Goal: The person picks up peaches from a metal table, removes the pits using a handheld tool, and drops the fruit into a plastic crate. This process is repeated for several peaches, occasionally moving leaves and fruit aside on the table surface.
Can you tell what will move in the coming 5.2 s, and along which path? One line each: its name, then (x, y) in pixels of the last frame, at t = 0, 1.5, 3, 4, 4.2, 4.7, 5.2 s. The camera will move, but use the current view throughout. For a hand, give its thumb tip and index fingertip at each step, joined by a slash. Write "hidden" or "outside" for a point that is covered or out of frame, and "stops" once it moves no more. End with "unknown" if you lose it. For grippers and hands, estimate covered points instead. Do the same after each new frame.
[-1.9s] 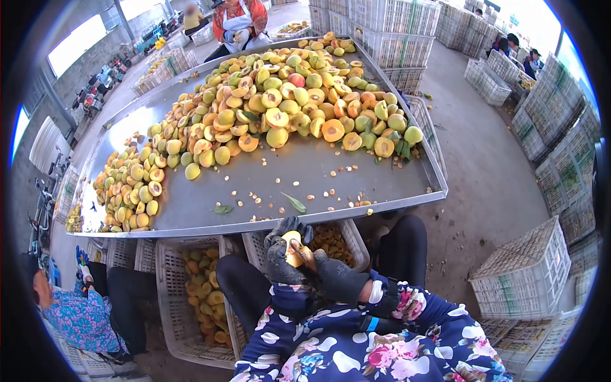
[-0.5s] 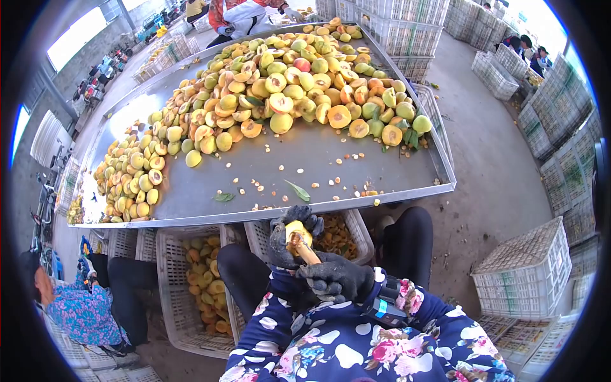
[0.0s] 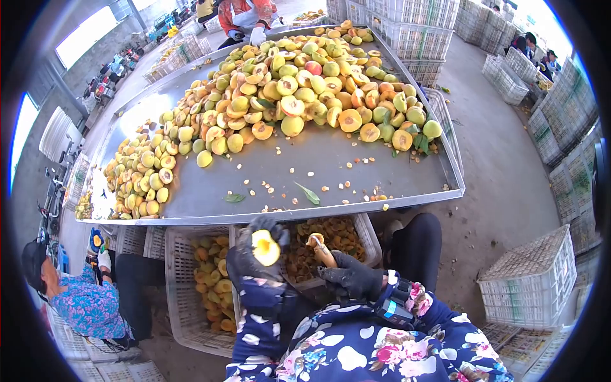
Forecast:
wooden-handled pitting tool: (323, 252) (338, 222) (311, 255) (301, 252) (322, 251) (333, 253) (333, 259)
yellow peach half: (292, 106) (280, 183) (301, 246) (303, 237) (287, 247) hidden hidden
yellow peach half: (292, 125) (292, 125) (292, 125) (292, 125) (292, 125) (292, 125) (311, 133)
left hand: (247, 230)/(260, 218) (264, 176)/(284, 169) (303, 238)/(309, 226) (292, 232)/(294, 225) (281, 235)/(283, 228) (232, 196)/(229, 191) (313, 134)/(307, 129)
right hand: (324, 273)/(323, 270) (340, 242)/(336, 232) (320, 276)/(319, 261) (305, 272)/(299, 272) (323, 270)/(319, 267) (339, 267)/(336, 265) (338, 266)/(333, 269)

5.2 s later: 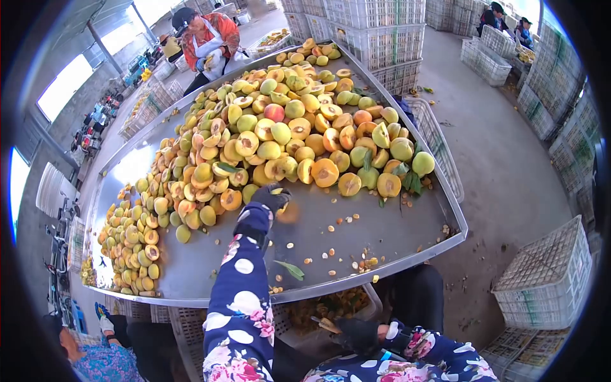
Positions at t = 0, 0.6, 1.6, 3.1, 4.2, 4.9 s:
wooden-handled pitting tool: (328, 326) (308, 333) (297, 334) (288, 337) (287, 337) (278, 342)
yellow peach half: (281, 201) (278, 316) (282, 326) (273, 334) (270, 326) (265, 324)
left hand: (286, 196)/(280, 188) (249, 312)/(277, 286) (257, 320)/(269, 298) (257, 329)/(259, 308) (257, 322)/(256, 304) (240, 324)/(252, 300)
right hand: (334, 335)/(330, 333) (319, 358)/(318, 339) (308, 355)/(305, 345) (298, 356)/(299, 341) (302, 359)/(299, 339) (284, 363)/(286, 348)

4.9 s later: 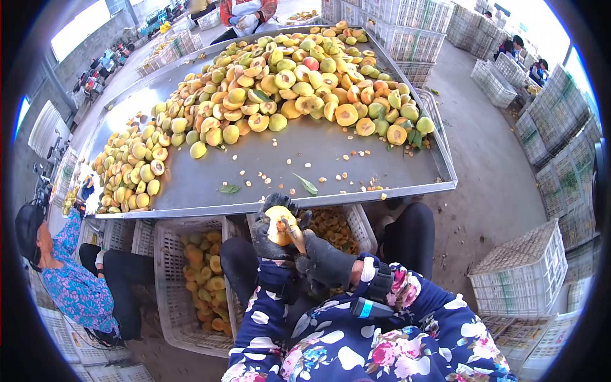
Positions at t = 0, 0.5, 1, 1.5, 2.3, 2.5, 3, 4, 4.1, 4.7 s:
wooden-handled pitting tool: (296, 237) (283, 237) (284, 227) (280, 219) (273, 220) (273, 221) (267, 214) (254, 225) stops
yellow peach half: (280, 225) (268, 225) (270, 220) (269, 210) (264, 211) (263, 213) (259, 211) (253, 220) (250, 219) (243, 221)
left hand: (257, 218)/(273, 196) (247, 216)/(264, 198) (260, 212)/(267, 197) (265, 203)/(266, 196) (250, 202)/(263, 192) (250, 202)/(264, 193) (261, 204)/(261, 199) (259, 217)/(256, 205) (256, 214)/(255, 204) (244, 210)/(241, 202)
right hand: (298, 262)/(301, 247) (288, 258)/(289, 245) (291, 249)/(292, 233) (287, 245)/(288, 226) (277, 241)/(280, 234) (281, 240)/(285, 232) (276, 238)/(277, 221) (262, 247)/(261, 240) (258, 249)/(258, 245) (260, 248)/(261, 235)

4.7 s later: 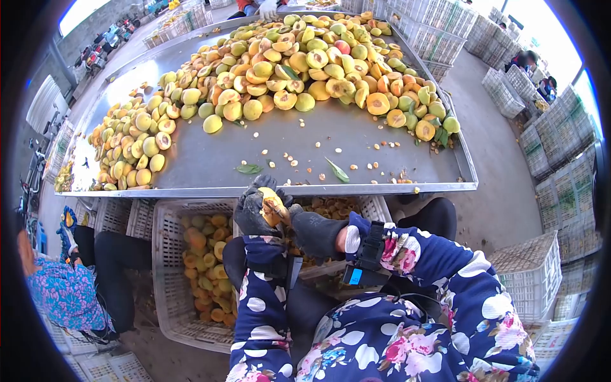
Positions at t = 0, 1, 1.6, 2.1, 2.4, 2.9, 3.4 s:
wooden-handled pitting tool: (281, 212) (333, 154) (387, 216) (385, 231) (379, 235) (373, 237) (384, 238)
yellow peach half: (271, 206) (248, 213) (294, 193) (312, 198) (314, 195) (315, 193) (348, 189)
left hand: (274, 194)/(271, 184) (228, 201)/(238, 188) (276, 190)/(284, 168) (301, 197)/(308, 166) (290, 182)/(319, 167) (292, 177)/(321, 168) (323, 173)/(341, 165)
right hand: (292, 238)/(293, 224) (324, 176)/(326, 173) (384, 232)/(385, 232) (383, 242)/(383, 242) (376, 248)/(376, 242) (374, 253)/(372, 249) (389, 255)/(387, 244)

